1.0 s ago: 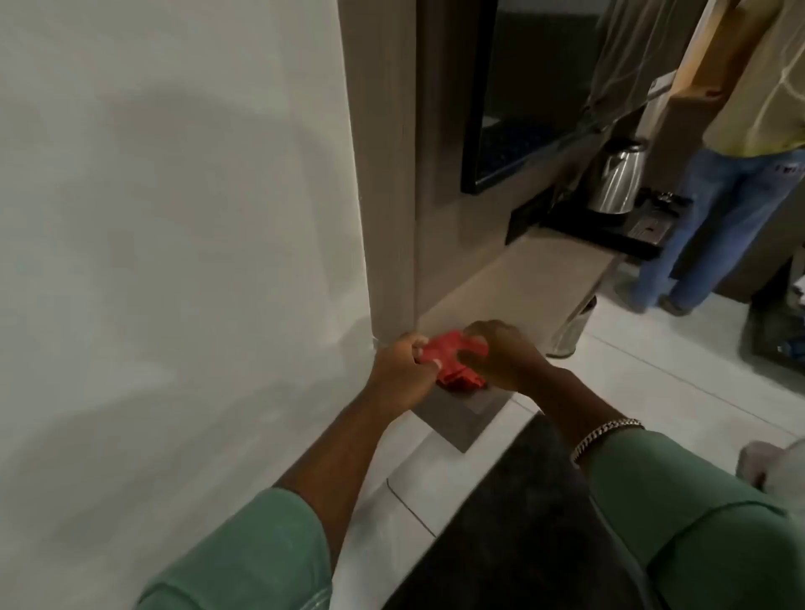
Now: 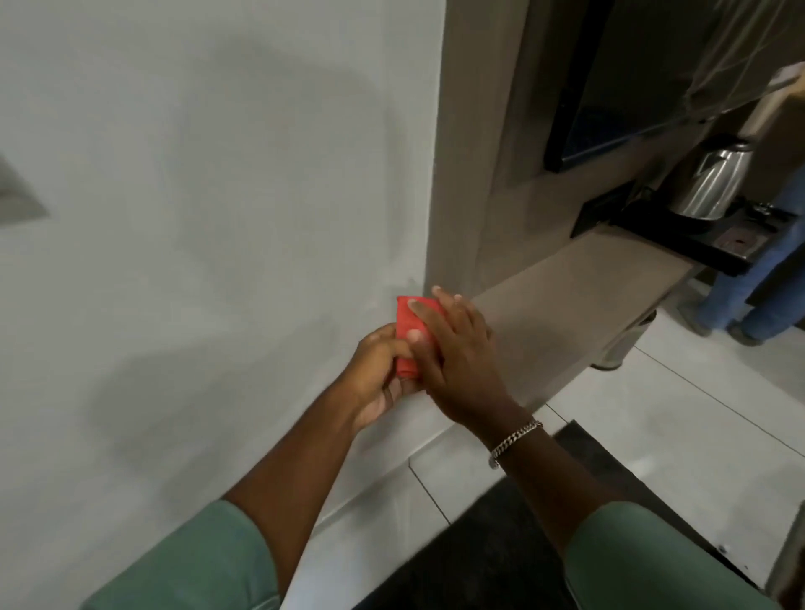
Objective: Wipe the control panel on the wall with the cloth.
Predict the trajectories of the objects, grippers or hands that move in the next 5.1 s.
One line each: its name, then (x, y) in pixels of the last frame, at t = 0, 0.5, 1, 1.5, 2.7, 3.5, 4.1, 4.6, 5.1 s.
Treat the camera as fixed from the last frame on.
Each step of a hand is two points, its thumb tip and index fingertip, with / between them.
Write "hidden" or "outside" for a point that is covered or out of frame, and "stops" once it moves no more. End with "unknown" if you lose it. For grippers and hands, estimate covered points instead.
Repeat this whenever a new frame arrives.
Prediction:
red cloth: (416, 332) outside hidden hidden hidden outside outside hidden hidden
left hand: (413, 356)/(432, 335) outside unknown
right hand: (414, 330)/(417, 304) outside unknown

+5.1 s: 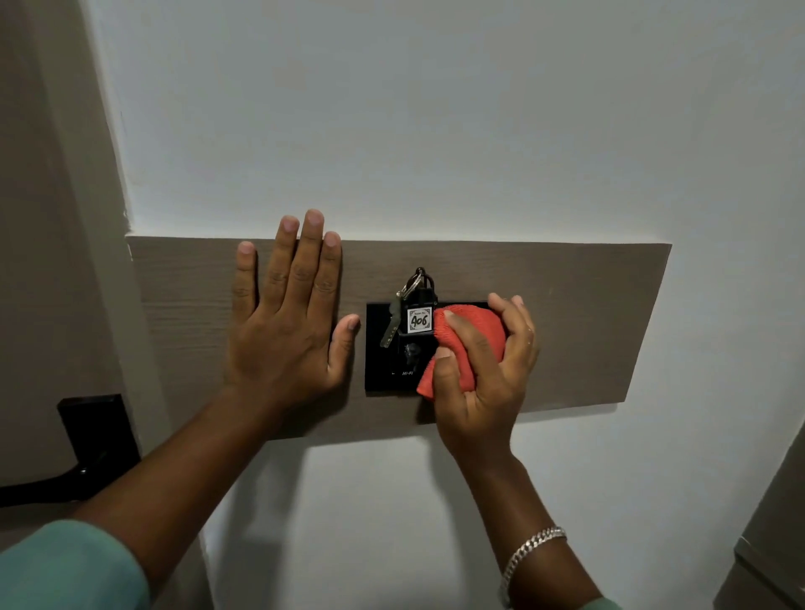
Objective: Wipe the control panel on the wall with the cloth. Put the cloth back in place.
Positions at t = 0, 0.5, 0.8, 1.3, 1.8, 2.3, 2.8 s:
red cloth: (464, 345) (400, 353) (404, 345) (405, 368) (457, 400) (684, 524) outside
left hand: (351, 308)/(323, 227) (349, 305)/(320, 228) (348, 306)/(320, 229) (349, 312)/(321, 234) (455, 411)/(452, 393) (677, 488)/(667, 489) outside
right hand: (451, 345)/(448, 317) (373, 352)/(395, 311) (379, 344)/(408, 300) (377, 368)/(398, 312) (445, 416)/(491, 342) (702, 514)/(698, 488) outside

